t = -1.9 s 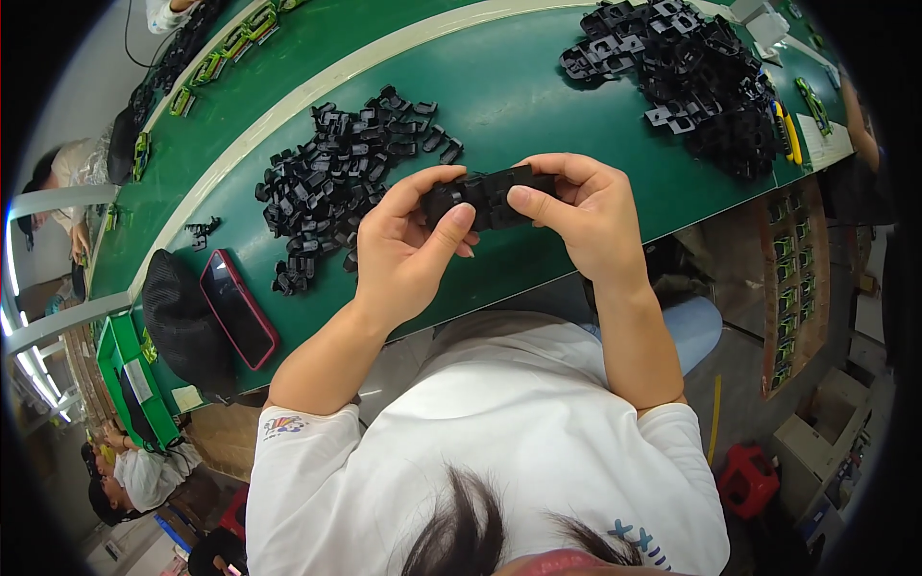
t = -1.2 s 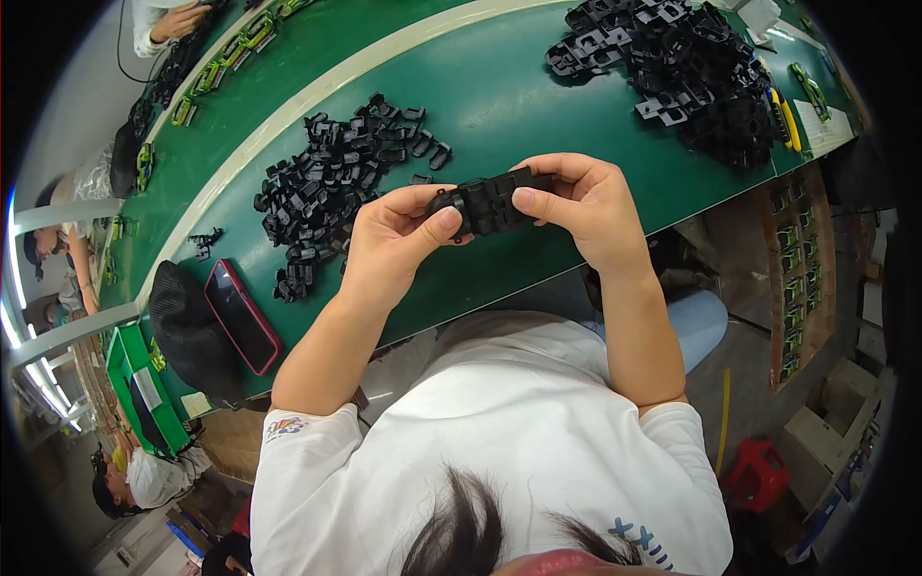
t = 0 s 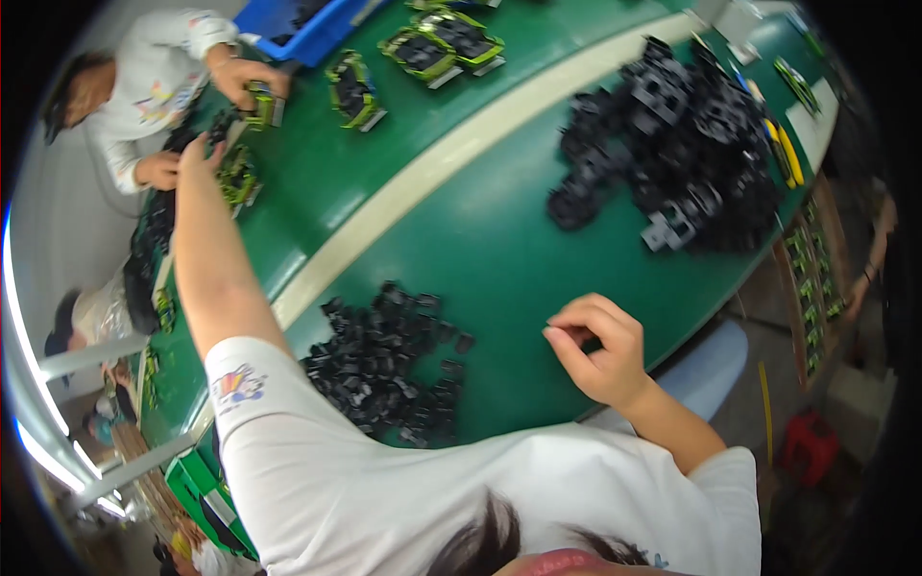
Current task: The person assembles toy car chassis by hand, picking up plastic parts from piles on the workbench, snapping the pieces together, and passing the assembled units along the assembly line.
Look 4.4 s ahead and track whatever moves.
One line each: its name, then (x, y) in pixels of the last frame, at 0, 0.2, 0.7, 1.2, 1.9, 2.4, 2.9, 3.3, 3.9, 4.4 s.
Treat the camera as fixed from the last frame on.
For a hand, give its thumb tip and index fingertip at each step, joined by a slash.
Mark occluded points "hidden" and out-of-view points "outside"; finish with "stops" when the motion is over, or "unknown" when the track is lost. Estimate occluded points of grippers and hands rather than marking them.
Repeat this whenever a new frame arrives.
black toy car chassis: (216, 132) (160, 173) hidden hidden hidden hidden hidden hidden hidden hidden
black toy car chassis: (585, 192) (585, 192) (514, 318) (355, 378) (479, 416) (486, 406) (503, 411) (509, 401) (245, 205) (176, 186)
small black plastic seat piece: hidden hidden hidden (439, 305) (506, 403) (503, 389) (513, 397) (519, 388) hidden hidden
left hand: (205, 131)/(209, 139) (174, 166)/(172, 177) (451, 404)/(430, 362) (325, 390)/(305, 362) (453, 399)/(452, 366) (466, 408)/(452, 372) (476, 418)/(467, 385) (469, 402)/(485, 393) (216, 240)/(225, 239) (170, 196)/(174, 198)
right hand: (554, 329)/(561, 326) (556, 308)/(557, 309) (523, 314)/(512, 293) (443, 324)/(451, 295) (525, 392)/(516, 403) (521, 400)/(514, 352) (525, 390)/(525, 364) (534, 384)/(534, 358) (557, 297)/(549, 280) (535, 319)/(548, 308)

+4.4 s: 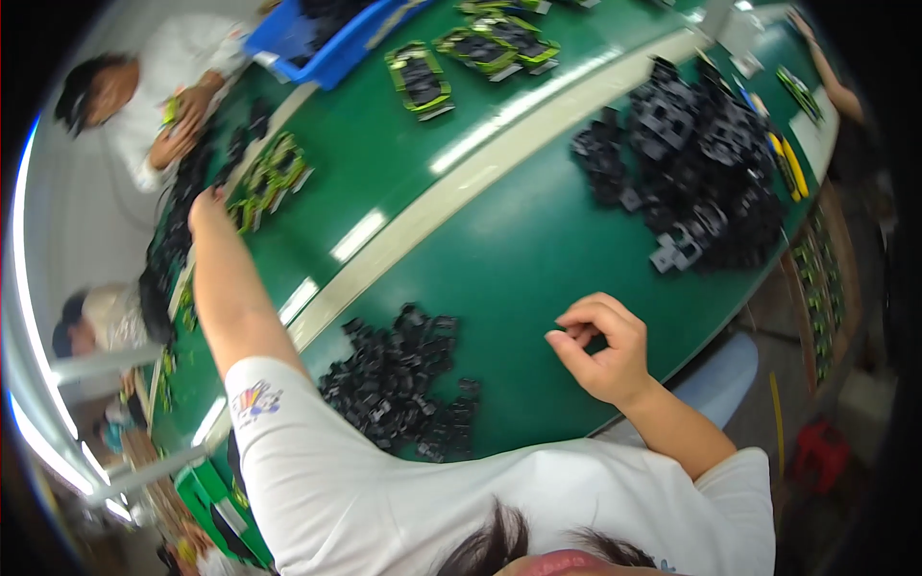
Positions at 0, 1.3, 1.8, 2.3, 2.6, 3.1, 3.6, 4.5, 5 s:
black toy car chassis: hidden (393, 364) (450, 372) (505, 457) (510, 407) (507, 400) (503, 400) (513, 401) (513, 401)
small black plastic seat piece: hidden (461, 385) (508, 383) (525, 456) (544, 385) (522, 396) stops
left hand: (210, 185)/(213, 187) (353, 383)/(358, 363) (428, 397)/(435, 384) (462, 417)/(487, 397) (470, 408)/(470, 381) (486, 419)/(476, 386) (484, 422)/(470, 388) (483, 422)/(477, 391) (482, 423)/(478, 389)
right hand: (554, 333)/(567, 324) (495, 395)/(466, 391) (523, 382)/(513, 364) (532, 461)/(522, 443) (555, 393)/(550, 372) (538, 394)/(541, 384) (534, 405)/(540, 397) (536, 405)/(531, 371) (538, 401)/(530, 367)

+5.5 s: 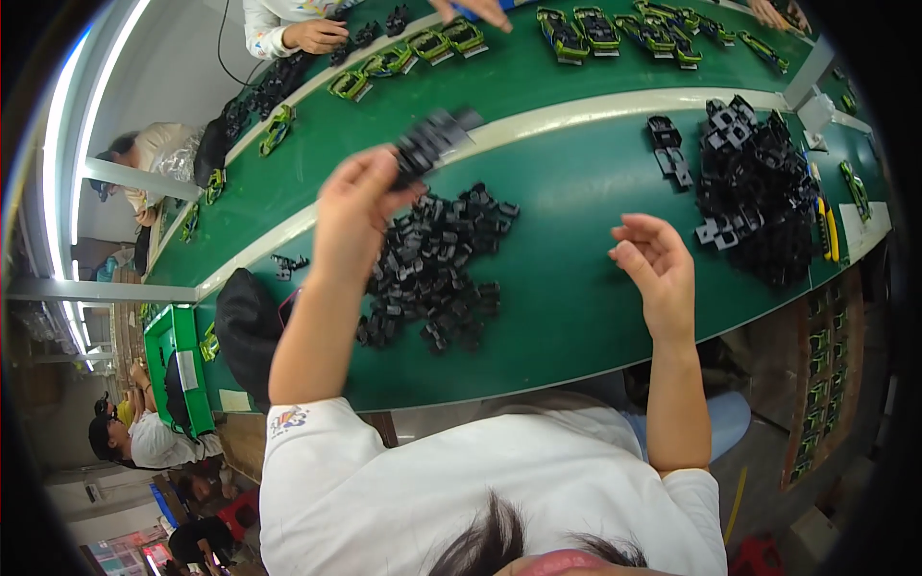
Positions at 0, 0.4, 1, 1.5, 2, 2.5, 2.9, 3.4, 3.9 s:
black toy car chassis: (432, 144) (305, 70) (304, 75) (306, 76) hidden hidden hidden hidden hidden
black toy car chassis: (668, 151) (668, 151) (668, 151) (668, 151) (664, 147) (577, 237) (406, 206) (473, 239) (510, 275)
small black plastic seat piece: hidden hidden hidden hidden hidden hidden hidden (559, 224) (524, 275)
left hand: (383, 158)/(394, 150) (294, 74)/(297, 80) (294, 77)/(293, 82) (289, 83)/(299, 87) (341, 70)/(341, 64) (491, 246)/(494, 220) (371, 217)/(389, 206) (434, 244)/(440, 227) (491, 282)/(488, 252)
right hand: (619, 245)/(625, 219) (612, 250)/(619, 245) (611, 248)/(617, 250) (611, 249)/(615, 251) (660, 171)/(666, 158) (623, 243)/(605, 240) (570, 250)/(566, 240) (563, 243)/(561, 224) (534, 272)/(535, 263)

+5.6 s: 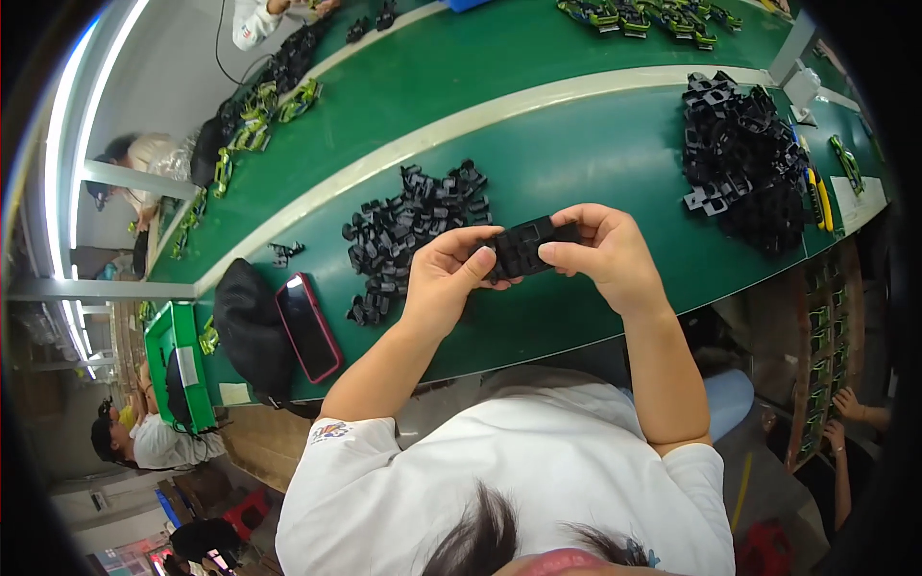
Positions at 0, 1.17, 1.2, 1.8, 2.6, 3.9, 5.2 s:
black toy car chassis: (524, 246) (401, 7) (412, 4) hidden hidden hidden hidden
black toy car chassis: hidden hidden hidden (675, 200) (463, 205) (517, 252) (436, 137)
small black plastic seat piece: hidden hidden hidden hidden (496, 268) (536, 248) hidden
left hand: (487, 247)/(496, 230) (401, 7)/(397, 11) (410, 5)/(405, 9) (471, 242)/(477, 229) (435, 211)/(437, 192) (505, 267)/(495, 232) (397, 145)/(404, 140)
right hand: (543, 247)/(545, 226) (601, 213)/(608, 211) (603, 215)/(609, 211) (678, 210)/(681, 189) (521, 282)/(518, 272) (557, 245)/(571, 223) (607, 212)/(608, 203)

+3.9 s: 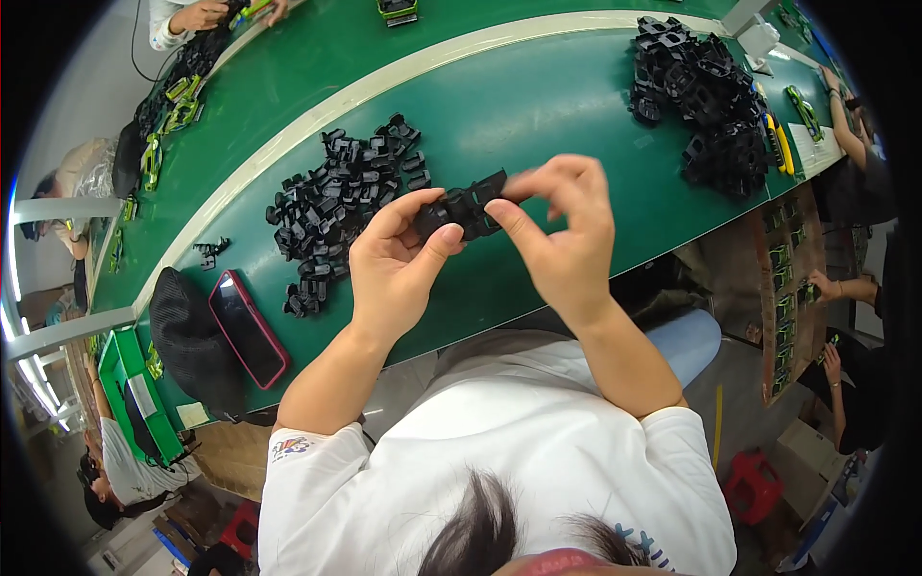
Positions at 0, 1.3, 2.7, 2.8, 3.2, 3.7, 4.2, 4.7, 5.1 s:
black toy car chassis: (464, 210) (359, 95) hidden hidden hidden hidden hidden hidden hidden
black toy car chassis: hidden hidden (738, 154) (738, 154) (747, 140) (751, 152) (451, 190) (363, 155) (452, 197)
small black plastic seat piece: hidden hidden hidden hidden hidden hidden hidden (445, 190) (485, 189)
left hand: (452, 229)/(436, 191) (315, 109)/(324, 104) (389, 166)/(389, 139) (410, 192)/(411, 167) (444, 221)/(446, 204) (443, 236)/(449, 224) (391, 191)/(405, 171) (318, 175)/(324, 154) (435, 205)/(427, 173)
right hand: (510, 198)/(524, 171) (562, 157)/(561, 148) (724, 142)/(760, 143) (719, 141)/(760, 145) (730, 132)/(758, 137) (750, 167)/(773, 170) (538, 245)/(540, 169) (462, 196)/(448, 187) (499, 188)/(496, 173)

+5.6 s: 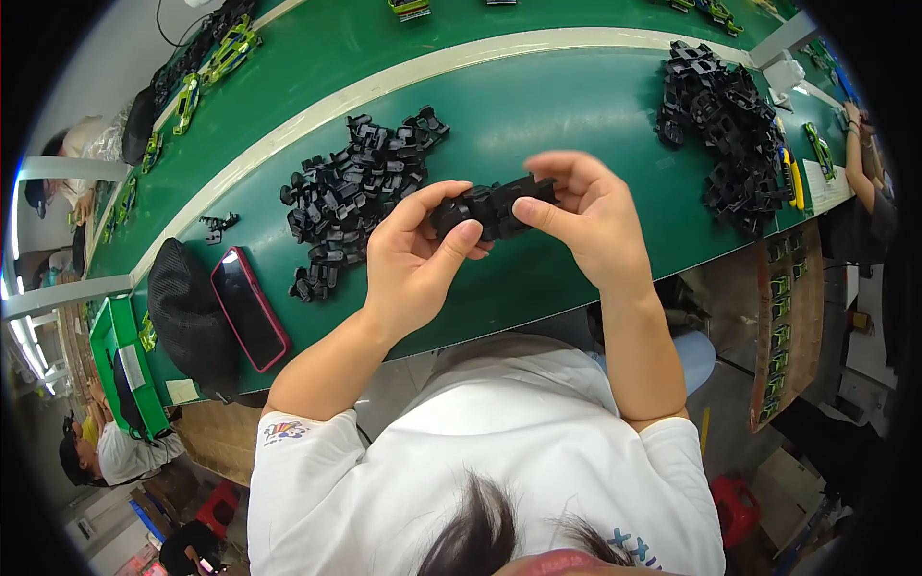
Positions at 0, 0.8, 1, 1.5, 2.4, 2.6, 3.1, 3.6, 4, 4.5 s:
black toy car chassis: (493, 207) (491, 211) (488, 209) outside hidden hidden hidden hidden hidden hidden
black toy car chassis: hidden hidden hidden hidden (771, 207) (771, 207) (763, 216) (557, 208) (312, 109) (436, 139)
small black plastic seat piece: hidden hidden hidden hidden hidden hidden hidden hidden (424, 127) (528, 155)
left hand: (470, 223)/(465, 186) (462, 216)/(460, 187) (457, 214)/(457, 184) outside/(291, 5) (372, 6)/outside (436, 146)/(440, 117) (501, 257)/(510, 242) (491, 217)/(505, 185) (285, 141)/(289, 118) (406, 158)/(402, 130)
right hand: (518, 200)/(527, 169) (519, 210)/(524, 183) (517, 207)/(521, 180) (574, 165)/(584, 158) (732, 203)/(761, 221) (715, 196)/(729, 207) (753, 224)/(754, 226) (598, 203)/(600, 202) (446, 133)/(428, 119) (533, 166)/(528, 160)

